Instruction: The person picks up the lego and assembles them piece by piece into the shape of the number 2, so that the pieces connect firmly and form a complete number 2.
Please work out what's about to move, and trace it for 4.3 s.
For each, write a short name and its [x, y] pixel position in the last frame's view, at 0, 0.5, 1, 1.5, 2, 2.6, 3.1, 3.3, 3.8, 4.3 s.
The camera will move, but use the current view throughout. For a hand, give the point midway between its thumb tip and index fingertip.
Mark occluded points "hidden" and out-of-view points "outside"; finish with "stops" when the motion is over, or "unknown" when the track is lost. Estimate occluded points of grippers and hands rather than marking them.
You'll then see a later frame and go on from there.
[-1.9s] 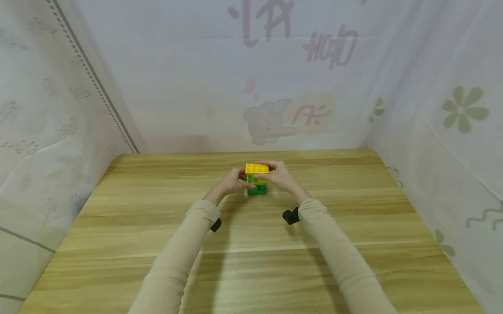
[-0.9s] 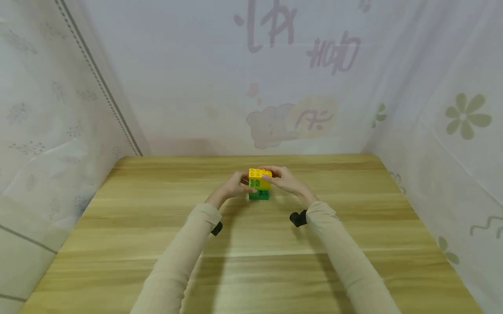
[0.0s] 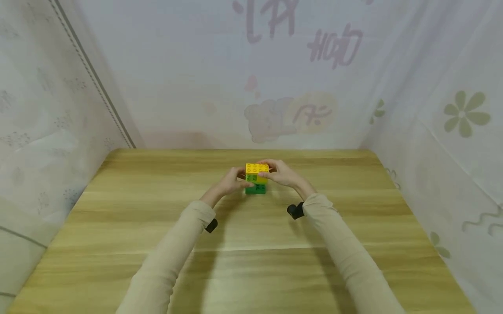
green and yellow lego brick stack: [256, 181] [256, 183] [257, 183] [260, 184] [261, 185] [259, 191] stops
right hand: [251, 170] [258, 175] [260, 176] [263, 174] [263, 176] [261, 183] [260, 186] [259, 186] [259, 190] [262, 193]

